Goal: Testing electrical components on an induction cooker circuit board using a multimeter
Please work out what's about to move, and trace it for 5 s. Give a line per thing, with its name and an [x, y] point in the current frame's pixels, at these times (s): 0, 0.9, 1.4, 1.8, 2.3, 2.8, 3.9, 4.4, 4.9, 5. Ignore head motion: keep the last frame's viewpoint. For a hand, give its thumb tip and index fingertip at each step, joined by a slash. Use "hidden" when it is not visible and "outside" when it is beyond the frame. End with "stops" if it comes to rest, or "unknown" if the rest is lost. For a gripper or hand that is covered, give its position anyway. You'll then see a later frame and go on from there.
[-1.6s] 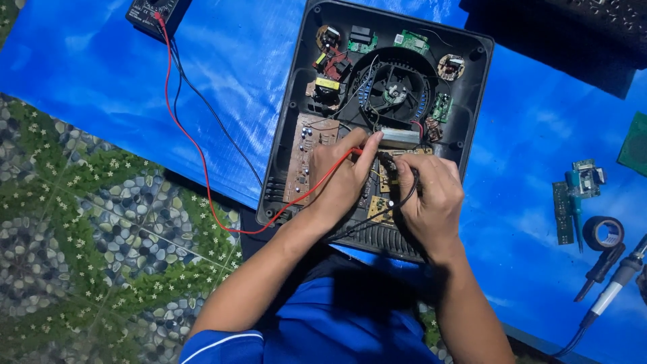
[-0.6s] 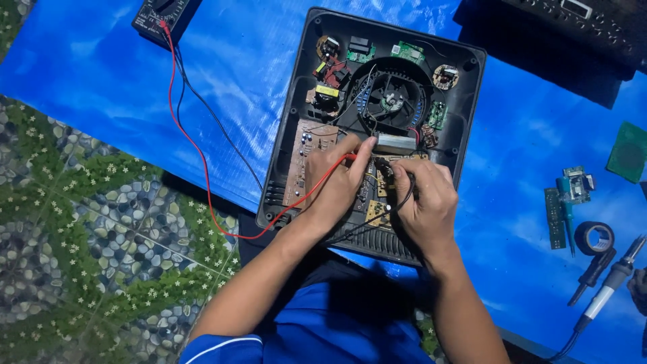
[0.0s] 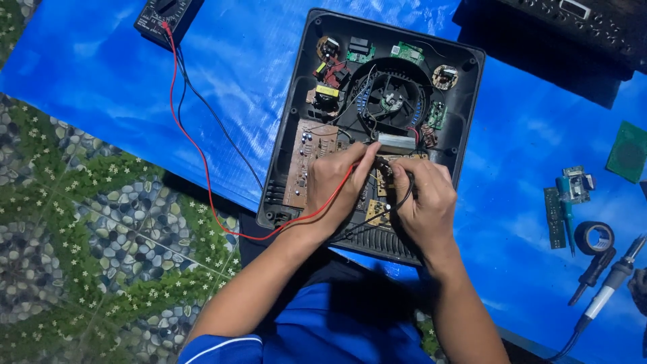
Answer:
red multimeter probe: [356, 164] [356, 163] [357, 162] [356, 162] [356, 162] [353, 162] [322, 154] [279, 176] [277, 186] [277, 188]
black multimeter probe: [387, 168] [388, 166] [387, 165] [386, 165] [387, 166] [387, 166] [385, 170] [399, 174] [436, 283] [450, 299]
left hand: [375, 145]/[366, 168] [375, 145]/[369, 166] [378, 146]/[367, 167] [377, 146]/[368, 165] [378, 146]/[369, 165] [375, 146]/[368, 162] [342, 130]/[341, 149] [289, 153]/[294, 173] [285, 164]/[285, 177] [286, 166]/[287, 179]
right hand: [395, 165]/[391, 167] [396, 164]/[393, 166] [395, 163]/[392, 165] [395, 163]/[392, 164] [395, 165]/[392, 164] [396, 165]/[392, 164] [396, 168]/[392, 168] [407, 179]/[403, 176] [437, 312]/[443, 306] [456, 337]/[458, 326]

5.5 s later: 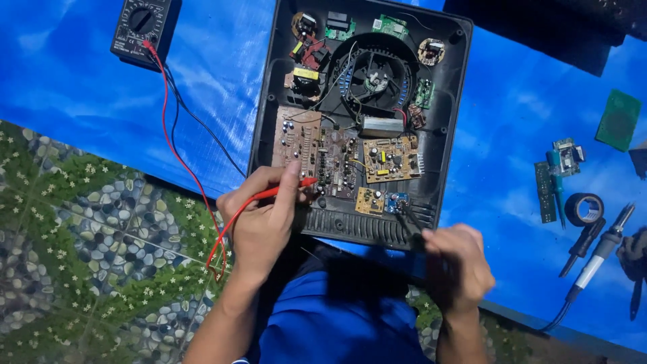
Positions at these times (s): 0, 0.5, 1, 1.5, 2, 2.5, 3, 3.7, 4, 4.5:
red multimeter probe: [284, 189] [342, 178] [344, 180] [347, 179] [350, 167] [351, 147] stops
black multimeter probe: [419, 225] [408, 189] [409, 199] [414, 191] [403, 164] [400, 162] [393, 167] stops
left hand: [295, 166]/[299, 177] [363, 156]/[360, 178] [363, 158]/[360, 180] [368, 159]/[363, 179] [372, 145]/[371, 168] [370, 131]/[362, 151] [370, 130]/[361, 154] [371, 124]/[366, 147] stops
right hand: [422, 241]/[428, 238] [421, 190]/[416, 189] [417, 194]/[410, 194] [432, 192]/[422, 192] [418, 166]/[412, 166] [410, 154]/[402, 156] [401, 163]/[397, 165] stops

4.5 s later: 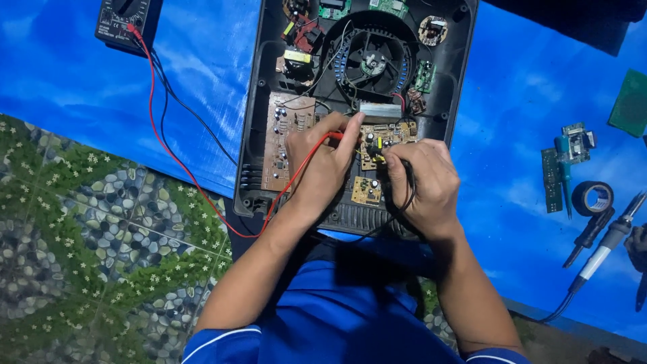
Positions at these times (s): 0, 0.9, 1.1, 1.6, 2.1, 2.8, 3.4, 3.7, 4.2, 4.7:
red multimeter probe: [338, 135] [338, 141] [337, 141] [343, 141] [341, 142] [342, 141] [344, 143] [346, 145] [346, 155] [355, 145]
black multimeter probe: [382, 155] [383, 155] [397, 159] [392, 156] [391, 154] [390, 154] [397, 155] [401, 154] [407, 160] [404, 152]
left hand: [361, 114]/[357, 138] [358, 118]/[355, 141] [359, 117]/[354, 142] [366, 120]/[360, 144] [362, 121]/[356, 144] [363, 121]/[357, 145] [366, 123]/[360, 145] [369, 123]/[365, 145] [372, 132]/[365, 157] [377, 125]/[370, 147]
right hand: [389, 151]/[386, 155] [390, 151]/[386, 155] [404, 156]/[399, 161] [402, 153]/[396, 160] [398, 150]/[395, 155] [398, 149]/[394, 153] [408, 148]/[402, 154] [412, 149]/[406, 156] [423, 152]/[415, 161] [421, 145]/[413, 153]

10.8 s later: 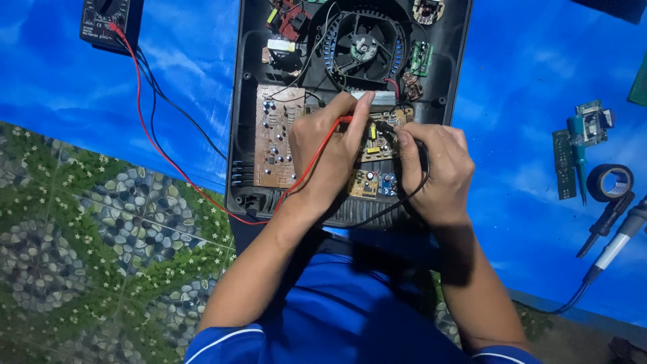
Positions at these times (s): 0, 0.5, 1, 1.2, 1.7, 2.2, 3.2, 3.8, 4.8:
red multimeter probe: [346, 119] [345, 116] [344, 115] [345, 116] [351, 117] [340, 117] [353, 114] [366, 99] [366, 105]
black multimeter probe: [391, 132] [392, 131] [392, 131] [395, 129] [397, 130] [400, 131] [429, 143] [435, 142] [430, 140]
tan circuit board with yellow components: [385, 135] [385, 135] [385, 135] [385, 135] [385, 135] [385, 135] [385, 135] [403, 137] [399, 140]
left hand: [368, 96]/[362, 120] [370, 94]/[362, 118] [369, 94]/[361, 118] [371, 94]/[364, 119] [373, 97]/[364, 123] [367, 99]/[358, 115] [390, 102]/[374, 123] [404, 97]/[387, 114] [400, 96]/[384, 117]
right hand: [402, 131]/[399, 131] [402, 130]/[397, 131] [402, 131]/[398, 131] [407, 129]/[402, 130] [408, 127]/[405, 131] [403, 126]/[399, 127] [440, 144]/[429, 146] [451, 140]/[435, 144] [447, 135]/[432, 137]

